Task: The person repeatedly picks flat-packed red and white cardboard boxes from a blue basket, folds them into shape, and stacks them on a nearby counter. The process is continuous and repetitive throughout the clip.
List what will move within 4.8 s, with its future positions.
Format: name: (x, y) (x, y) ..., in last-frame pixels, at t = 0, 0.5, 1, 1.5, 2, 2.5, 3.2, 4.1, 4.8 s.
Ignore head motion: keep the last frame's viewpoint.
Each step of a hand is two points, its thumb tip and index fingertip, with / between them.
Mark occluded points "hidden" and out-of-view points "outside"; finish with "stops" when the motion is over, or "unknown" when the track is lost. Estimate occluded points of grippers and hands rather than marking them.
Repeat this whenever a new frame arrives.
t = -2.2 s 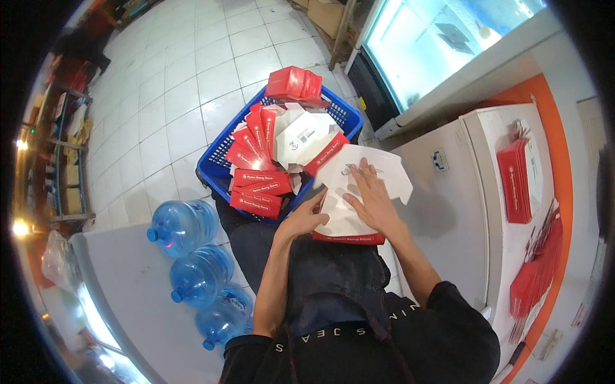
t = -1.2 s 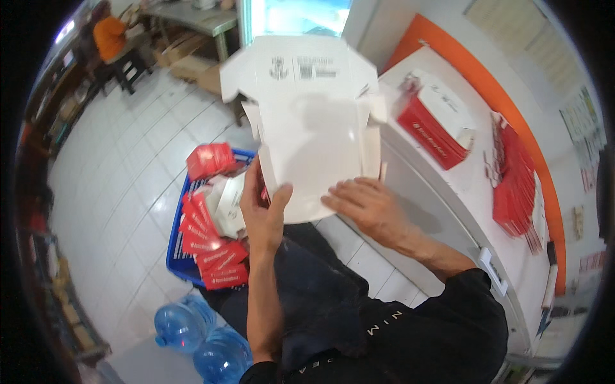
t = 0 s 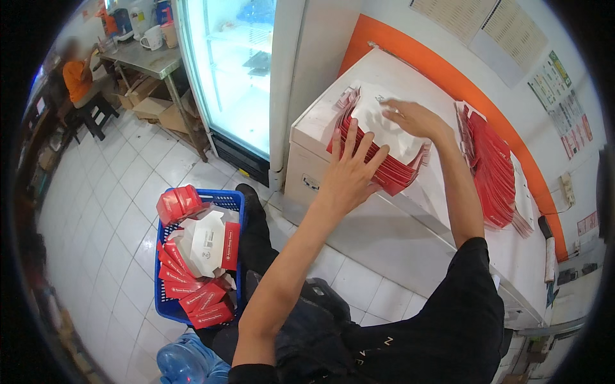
red and white cardboard box: (381, 132) (362, 131) (368, 134) (368, 134) (368, 134) (368, 134) hidden hidden hidden
red and white cardboard box: (214, 244) (214, 244) (212, 248) (264, 265) (275, 266) (252, 255) (391, 116) (387, 114) (392, 128)
left hand: (380, 186)/(388, 148) (368, 184)/(379, 153) (237, 261)/(231, 253) (291, 308)/(279, 300) (288, 302)/(291, 299) (230, 298)/(209, 288) (336, 212)/(336, 183) (373, 169)/(355, 122) (373, 183)/(381, 141)
right hand: (384, 118)/(384, 109) (380, 130)/(364, 101) (340, 172)/(326, 159) (289, 275)/(264, 256) (277, 263)/(275, 251) (300, 272)/(299, 265) (406, 142)/(409, 133) (393, 132)/(394, 125) (392, 121)/(386, 116)

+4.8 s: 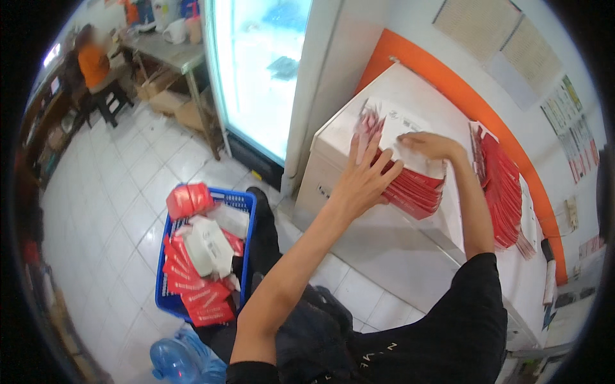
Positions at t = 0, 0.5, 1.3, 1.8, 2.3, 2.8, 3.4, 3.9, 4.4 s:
red and white cardboard box: (208, 247) (208, 247) (209, 229) (231, 266) (277, 259) (265, 261) (226, 257) (393, 51) (414, 144)
left hand: (389, 202)/(401, 163) (254, 279)/(235, 263) (227, 326)/(206, 322) (214, 292)/(207, 283) (272, 287)/(265, 281) (248, 270)/(252, 273) (186, 270)/(195, 254) (295, 227)/(299, 189) (392, 203)/(398, 162)
right hand: (411, 143)/(405, 136) (279, 246)/(275, 235) (204, 240)/(204, 239) (270, 292)/(263, 294) (284, 287)/(277, 265) (286, 302)/(273, 281) (302, 278)/(286, 282) (419, 123)/(410, 112) (427, 168)/(425, 161)

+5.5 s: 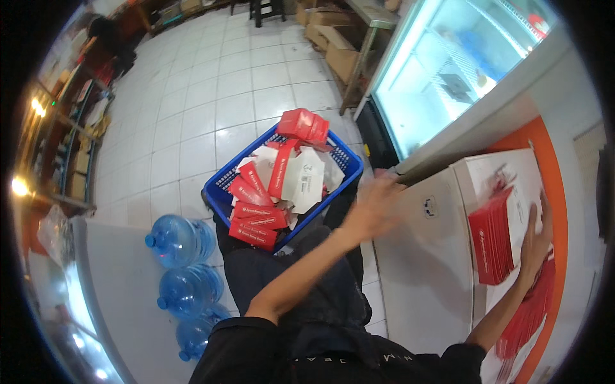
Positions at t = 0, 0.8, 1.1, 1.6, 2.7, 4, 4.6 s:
red and white cardboard box: (297, 177) (301, 178) (308, 160) (335, 202) (361, 224) (365, 233) (343, 237)
left hand: (397, 217)/(400, 187) (291, 187)/(273, 176) (286, 181)/(270, 170) (300, 221)/(288, 211) (350, 245)/(350, 244) (330, 260)/(330, 232) (301, 244)/(315, 227)
right hand: (532, 209)/(539, 194) (304, 237)/(301, 222) (314, 228)/(317, 207) (339, 257)/(331, 248) (369, 254)/(374, 249) (342, 251)/(354, 221) (366, 245)/(367, 236)

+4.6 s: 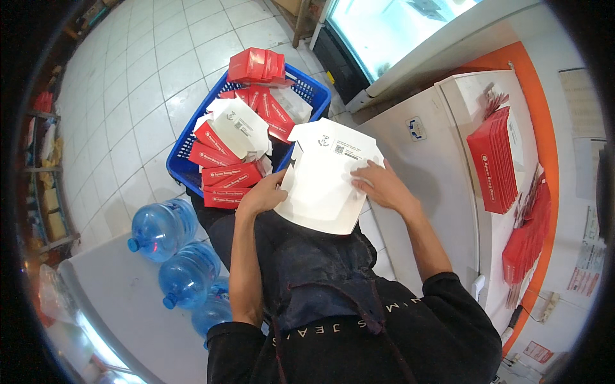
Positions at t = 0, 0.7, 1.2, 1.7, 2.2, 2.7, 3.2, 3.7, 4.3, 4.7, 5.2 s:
red and white cardboard box: (327, 178) (530, 100) (523, 139) (508, 141) (505, 144) (505, 143) (513, 149) stops
left hand: (282, 196)/(293, 173) (503, 97)/(486, 61) (478, 175)/(500, 146) (476, 176)/(496, 150) (469, 175)/(500, 152) (298, 163)/(280, 134) (246, 211)/(221, 194) (231, 258)/(219, 258) (229, 249)/(220, 250) (230, 251)/(224, 253) (230, 255)/(226, 259)
right hand: (354, 184)/(353, 173) (490, 169)/(490, 149) (511, 161)/(512, 155) (502, 162)/(498, 161) (479, 150)/(493, 127) (504, 136)/(512, 123) (377, 196)/(378, 178) (368, 251)/(366, 255) (356, 185)/(353, 185) (347, 191)/(347, 191) (356, 209)/(358, 211)

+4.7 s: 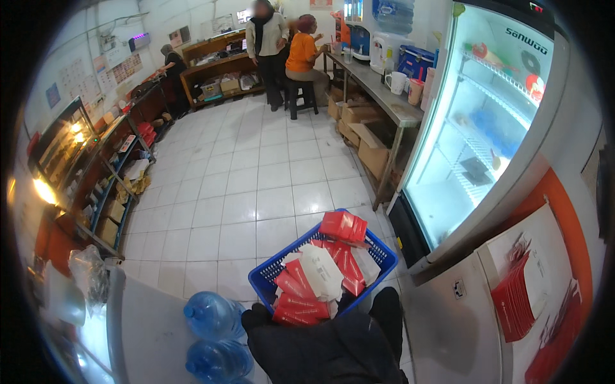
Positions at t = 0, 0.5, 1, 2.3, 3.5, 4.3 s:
red and white cardboard box: (331, 224) (331, 224) (331, 224) (331, 224) (313, 270) (370, 322)
left hand: (275, 360)/(267, 359) (273, 363)/(267, 364) (272, 363)/(268, 365) (339, 254)/(334, 228) (321, 292)/(281, 257) (346, 314)/(333, 295)
right hand: (394, 337)/(393, 338) (398, 354)/(399, 356) (399, 361)/(402, 363) (367, 334)/(370, 325) (368, 326)/(372, 317) (404, 311)/(405, 303)

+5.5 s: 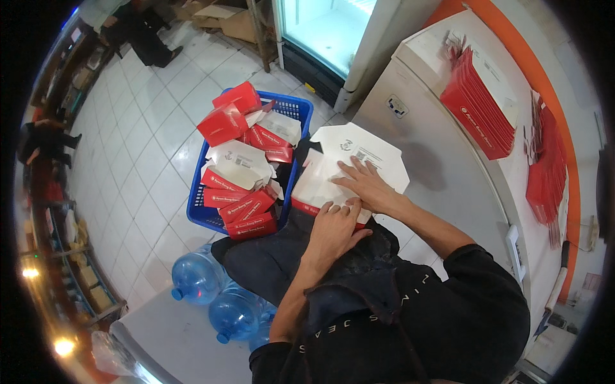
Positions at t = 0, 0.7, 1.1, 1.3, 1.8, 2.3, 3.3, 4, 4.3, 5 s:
red and white cardboard box: (348, 176) (343, 185) (324, 185) (316, 161) (521, 47) (490, 78) (488, 70) stops
red and white cardboard box: (223, 125) (223, 125) (223, 125) (223, 125) (223, 125) (223, 125) (223, 125) (241, 174) (323, 186) (341, 190)
left hand: (365, 225)/(355, 198) (369, 255)/(375, 233) (298, 215)/(295, 205) (290, 197)/(274, 180) (351, 163)/(302, 119) (334, 176)/(302, 144) (276, 227)/(256, 220) (241, 233)/(244, 226) (290, 207)/(286, 195) (295, 221)/(296, 199)
right hand: (351, 200)/(334, 179) (319, 241)/(335, 226) (338, 241)/(334, 237) (347, 226)/(338, 219) (508, 100)/(505, 83) (493, 102)/(492, 102) (331, 99)/(339, 66) (285, 198)/(277, 195) (356, 230)/(350, 232) (342, 181)/(337, 168)

